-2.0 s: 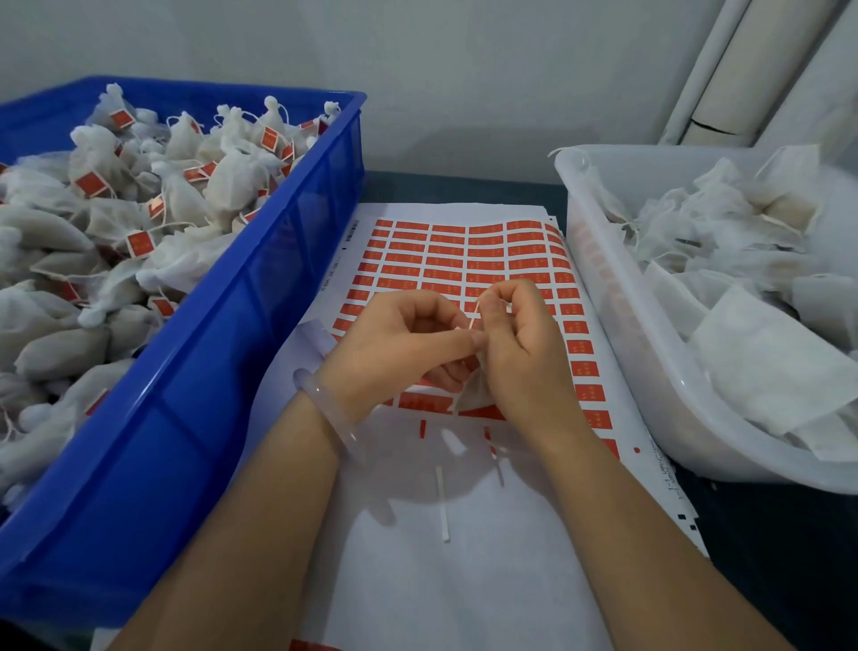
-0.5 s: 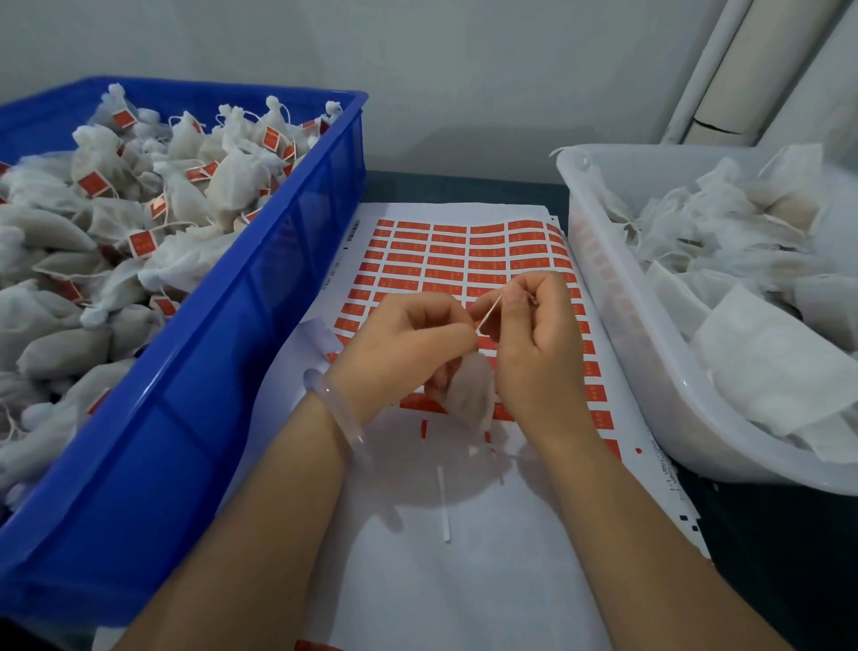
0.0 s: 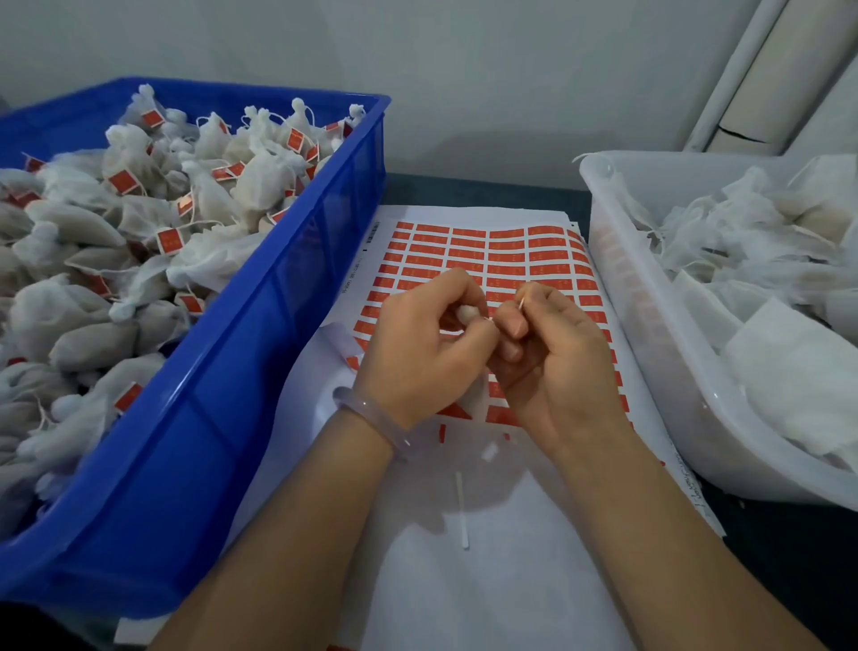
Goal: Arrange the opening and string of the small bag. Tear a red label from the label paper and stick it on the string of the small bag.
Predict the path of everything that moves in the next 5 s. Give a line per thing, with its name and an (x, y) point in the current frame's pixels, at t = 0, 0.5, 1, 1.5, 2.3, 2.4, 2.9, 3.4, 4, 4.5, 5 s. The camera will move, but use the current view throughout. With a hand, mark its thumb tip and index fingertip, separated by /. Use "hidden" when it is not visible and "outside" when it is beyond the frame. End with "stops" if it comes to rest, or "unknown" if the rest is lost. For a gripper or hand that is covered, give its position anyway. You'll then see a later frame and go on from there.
small white drawstring bag: (472, 383) (483, 385) (471, 365) (369, 305) (390, 323) (392, 325) (397, 329) stops
left hand: (484, 311)/(489, 319) (488, 318)/(496, 329) (470, 301)/(485, 307) (341, 223)/(357, 249) (361, 242)/(372, 265) (362, 242)/(373, 266) (377, 241)/(377, 257) (379, 251)/(382, 255) (378, 246)/(380, 258) (369, 249)/(386, 263) (365, 241)/(383, 256)
right hand: (516, 285)/(515, 316) (527, 284)/(520, 307) (527, 279)/(517, 297) (439, 330)/(432, 327) (394, 392)/(368, 389) (394, 392)/(372, 393) (377, 394)/(380, 386) (373, 398)/(381, 384) (381, 392)/(384, 389) (388, 377)/(384, 362) (422, 336)/(411, 359)

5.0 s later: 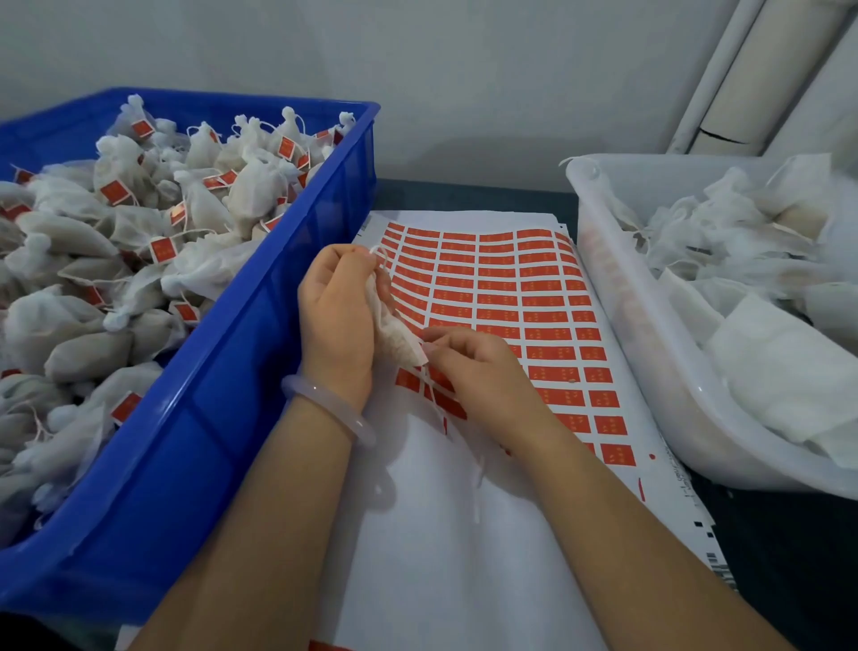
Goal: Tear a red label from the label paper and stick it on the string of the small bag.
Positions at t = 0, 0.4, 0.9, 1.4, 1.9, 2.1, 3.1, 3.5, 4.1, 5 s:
small white drawstring bag: (394, 333) (393, 332) (392, 332) (383, 337) (382, 332) (380, 333) (341, 327) (339, 329) (342, 324) (320, 432)
left hand: (358, 246)/(376, 261) (367, 250)/(368, 262) (353, 244)/(375, 259) (365, 251)/(365, 259) (342, 240)/(362, 257) (342, 241)/(361, 257) (318, 249)/(321, 247) (315, 250)/(321, 244) (327, 252)/(329, 260) (344, 397)/(343, 409)
right hand: (416, 338)/(406, 362) (412, 338)/(410, 363) (436, 318)/(430, 339) (397, 330)/(402, 344) (421, 333)/(426, 340) (435, 322)/(438, 331) (420, 358)/(397, 360) (426, 377)/(395, 374) (433, 413)/(416, 421) (388, 391)/(392, 394)

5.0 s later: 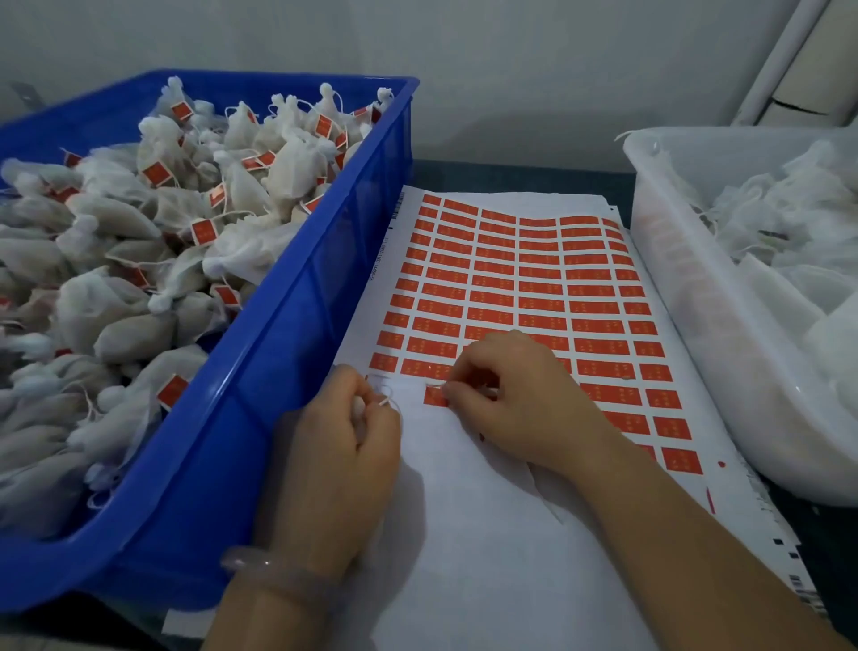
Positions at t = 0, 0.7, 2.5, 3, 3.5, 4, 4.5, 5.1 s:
small white drawstring bag: (362, 423) (363, 433) (378, 485) (381, 481) (381, 481) (380, 480) (384, 475) (541, 329)
red label: (444, 397) (444, 397) (444, 397) (444, 397) (444, 397) (439, 398) (570, 292) (672, 243)
left hand: (386, 387)/(386, 400) (386, 392)/(391, 402) (420, 380)/(424, 351) (430, 369)/(425, 337) (427, 370)/(424, 341) (393, 358)/(392, 339) (394, 352)/(395, 340) (548, 261)/(584, 257)
right hand: (429, 382)/(434, 385) (453, 346)/(457, 348) (429, 385)/(406, 374) (429, 389)/(417, 377) (427, 386)/(407, 368) (426, 389)/(411, 384) (581, 272)/(567, 272) (615, 262)/(614, 254)

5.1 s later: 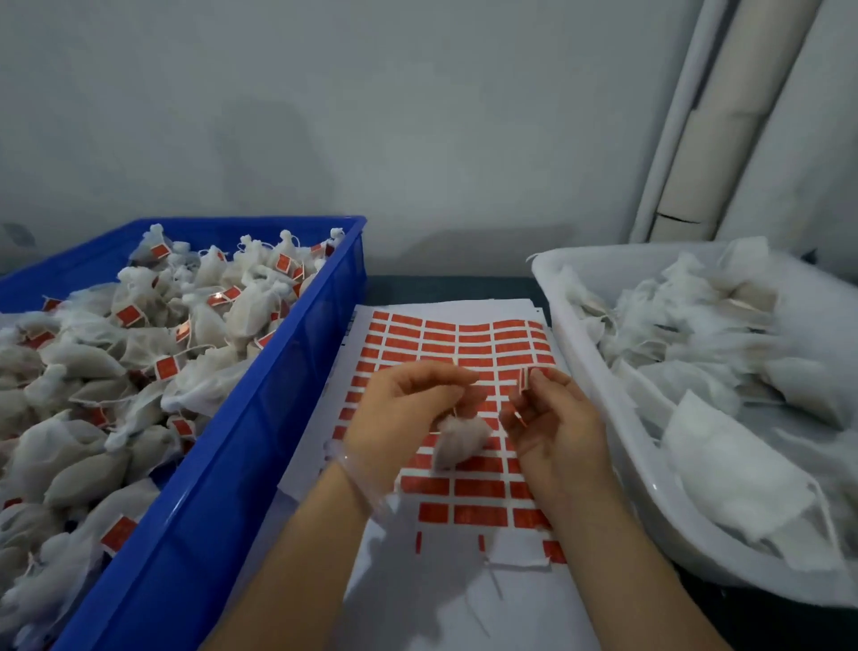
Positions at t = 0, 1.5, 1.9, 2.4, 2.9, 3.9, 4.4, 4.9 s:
small white drawstring bag: (460, 440) (464, 473) (464, 470) (461, 470) stops
red label: (524, 380) (457, 417) (467, 403) (460, 401) (456, 397) stops
left hand: (462, 380)/(486, 378) (473, 433)/(481, 369) (479, 407)/(456, 347) (455, 394)/(426, 355) (450, 388)/(449, 377) (448, 394)/(448, 372) (448, 396)/(450, 374) (450, 392)/(452, 378)
right hand: (523, 372)/(520, 367) (464, 396)/(467, 396) (468, 393)/(476, 394) (471, 388)/(475, 389) (464, 391)/(472, 385) (462, 391)/(468, 383) (463, 389)/(471, 380) (462, 389)/(470, 374)

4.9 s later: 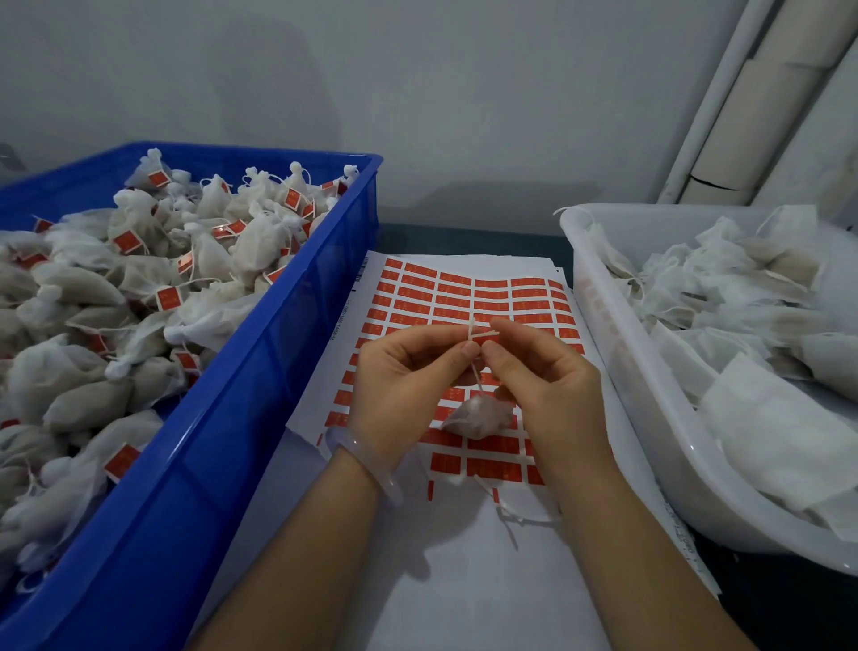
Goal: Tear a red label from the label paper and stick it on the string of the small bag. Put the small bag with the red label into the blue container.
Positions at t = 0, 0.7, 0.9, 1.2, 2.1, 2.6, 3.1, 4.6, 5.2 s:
small white drawstring bag: (479, 416) (479, 420) (471, 417) (462, 399) (413, 292) (267, 258) (248, 293) stops
red label: (480, 342) (472, 348) (466, 347) (447, 326) (329, 275) (264, 247) (233, 310) stops
left hand: (473, 341)/(479, 325) (472, 341)/(479, 336) (454, 332)/(463, 334) (428, 314)/(437, 317) (370, 300)/(391, 291) unknown
right hand: (486, 339)/(497, 323) (476, 350)/(488, 349) (459, 372)/(473, 328) (435, 382)/(434, 377) (424, 259)/(437, 240) (269, 246)/(284, 277) (409, 267)/(400, 264) (435, 452)/(416, 458) (438, 450)/(421, 447)

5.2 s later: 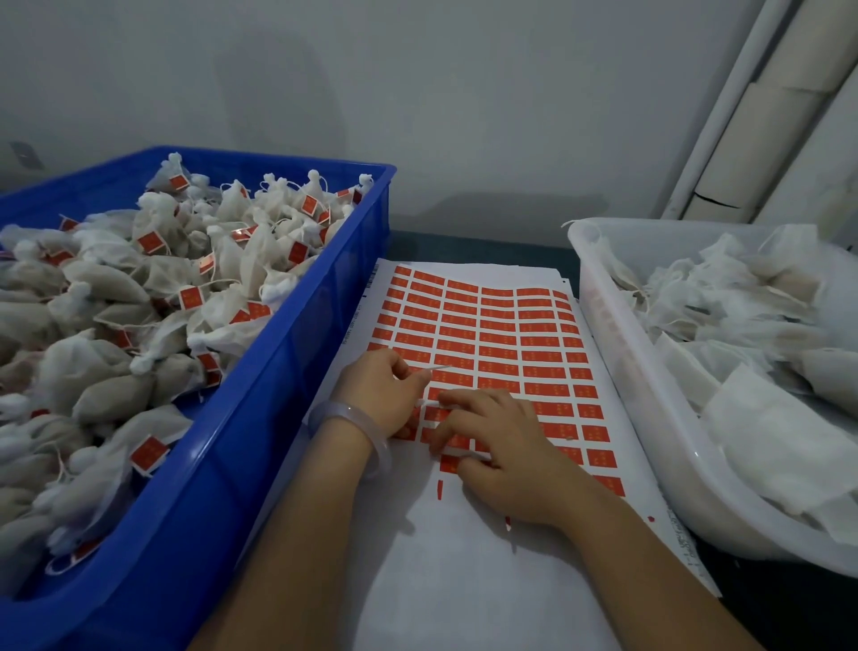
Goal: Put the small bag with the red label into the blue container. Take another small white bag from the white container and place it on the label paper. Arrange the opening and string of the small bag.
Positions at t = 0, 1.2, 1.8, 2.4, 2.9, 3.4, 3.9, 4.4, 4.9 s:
small white drawstring bag: (779, 439) (796, 452) (665, 307) (468, 398) (463, 411) (458, 424) (474, 438) (492, 410) (476, 407)
left hand: (426, 360)/(416, 367) (399, 324)/(411, 332) (434, 295)/(458, 316) (485, 346)/(476, 351) (500, 358)/(496, 373) (488, 370)/(494, 390) (496, 383)/(508, 414) (502, 359)/(519, 362) (497, 357)/(511, 369)
right hand: (448, 452)/(431, 449) (721, 436)/(748, 441) (679, 208)/(642, 245) (509, 344)/(498, 373) (517, 352)/(501, 366) (558, 340)/(546, 350) (564, 339)/(541, 351) (552, 347)/(537, 358) (533, 357)/(496, 367)

